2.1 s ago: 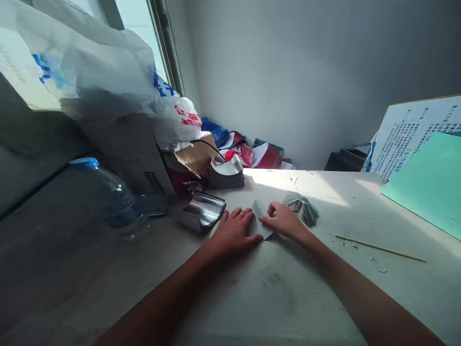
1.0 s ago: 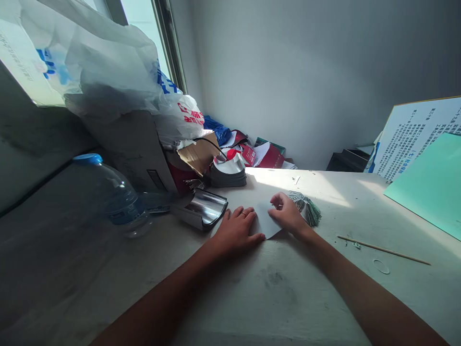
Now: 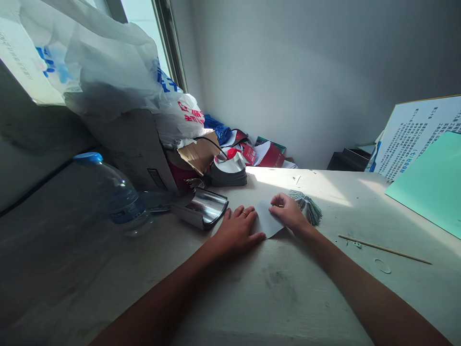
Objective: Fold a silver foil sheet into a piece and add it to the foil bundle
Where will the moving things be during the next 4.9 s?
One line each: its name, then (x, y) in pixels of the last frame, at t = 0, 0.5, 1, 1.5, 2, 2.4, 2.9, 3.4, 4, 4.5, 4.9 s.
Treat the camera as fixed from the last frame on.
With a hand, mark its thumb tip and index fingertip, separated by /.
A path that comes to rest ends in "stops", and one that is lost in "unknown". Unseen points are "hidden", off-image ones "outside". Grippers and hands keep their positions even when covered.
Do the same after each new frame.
left hand: (265, 237)/(260, 216) (266, 237)/(260, 216) (266, 237)/(260, 217) (266, 237)/(260, 217) (265, 236)/(259, 216) (265, 237)/(260, 216) (266, 236)/(260, 217) (265, 236)/(260, 216) (260, 232)/(256, 218) (255, 227)/(256, 215) (252, 225)/(253, 215)
right hand: (270, 208)/(273, 205) (272, 206)/(274, 202) (272, 206)/(275, 202) (272, 206)/(274, 202) (272, 206)/(274, 202) (272, 207)/(274, 202) (278, 213)/(275, 206) (268, 214)/(265, 209) (261, 224)/(255, 221) (261, 232)/(251, 222) (264, 231)/(251, 223)

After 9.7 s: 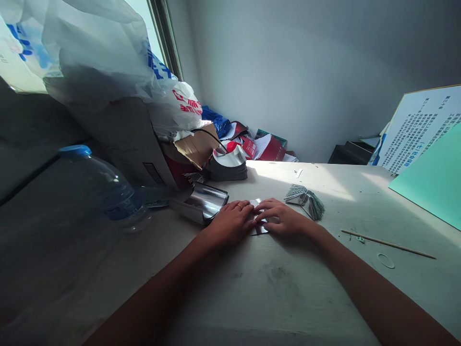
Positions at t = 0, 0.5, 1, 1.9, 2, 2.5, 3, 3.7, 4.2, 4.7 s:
left hand: (257, 221)/(257, 212) (259, 224)/(257, 211) (259, 228)/(255, 206) stops
right hand: (263, 227)/(254, 226) (259, 224)/(255, 222) (260, 226)/(254, 217) (261, 228)/(257, 217) (261, 228)/(256, 216) (260, 229)/(255, 218) (260, 230)/(254, 219) (258, 230)/(252, 216) stops

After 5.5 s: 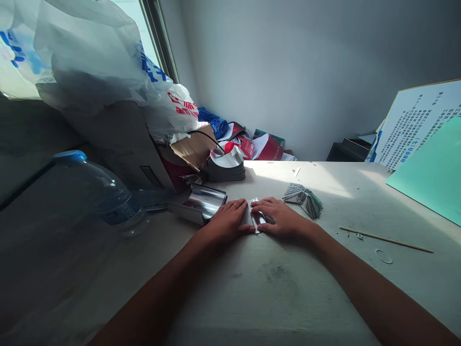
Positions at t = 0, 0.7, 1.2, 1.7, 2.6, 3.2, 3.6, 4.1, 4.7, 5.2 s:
left hand: (255, 230)/(249, 203) (254, 230)/(249, 211) (254, 230)/(252, 207) (255, 224)/(253, 210) (255, 226)/(252, 218) stops
right hand: (258, 229)/(249, 212) (257, 230)/(249, 213) (257, 229)/(250, 214) (257, 229)/(253, 215) (261, 214)/(254, 212) (263, 214)/(260, 215) (264, 215)/(261, 216) (263, 212)/(262, 215) (263, 209)/(258, 210) (262, 211)/(255, 205)

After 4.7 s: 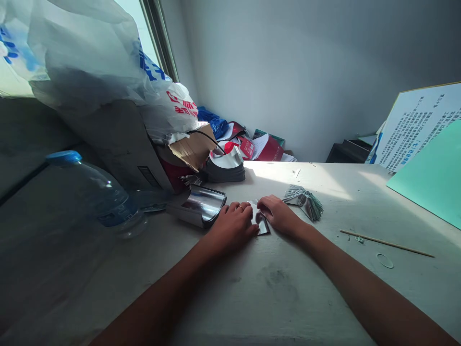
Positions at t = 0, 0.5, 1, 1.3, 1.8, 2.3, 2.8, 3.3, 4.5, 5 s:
silver foil sheet with white backing: (259, 219) (259, 218) (258, 218) (258, 218) (259, 220) (258, 220) (255, 213) (258, 218) (261, 228) (264, 227)
left hand: (257, 226)/(251, 221) (257, 226)/(252, 220) (256, 227)/(252, 220) (257, 228)/(252, 220) (256, 234)/(253, 220) (256, 233)/(253, 218) (255, 228)/(252, 217) (254, 228)/(253, 221) (254, 231)/(254, 232) (255, 232)/(263, 235)
right hand: (262, 211)/(257, 212) (262, 212)/(255, 207) (264, 219)/(255, 206) (266, 226)/(255, 207) (267, 235)/(256, 211) (263, 238)/(255, 208) (265, 221)/(258, 206) (264, 225)/(267, 215) (267, 217)/(268, 216) (266, 225)/(264, 215)

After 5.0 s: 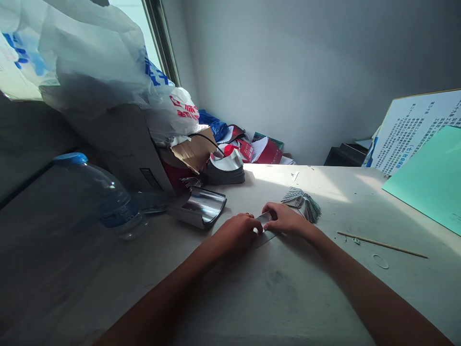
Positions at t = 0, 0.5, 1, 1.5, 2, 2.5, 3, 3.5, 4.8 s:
left hand: (254, 233)/(262, 237) (253, 229)/(257, 227) (250, 225)/(256, 223) (251, 225)/(256, 223) (250, 224)/(258, 220) (248, 225)/(253, 219) (251, 225)/(259, 218) (252, 225)/(255, 227) (248, 229)/(261, 228)
right hand: (265, 227)/(263, 217) (266, 217)/(264, 219) (265, 218)/(265, 222) (263, 213)/(264, 214) (266, 218)/(265, 222) (266, 221)/(263, 225) stops

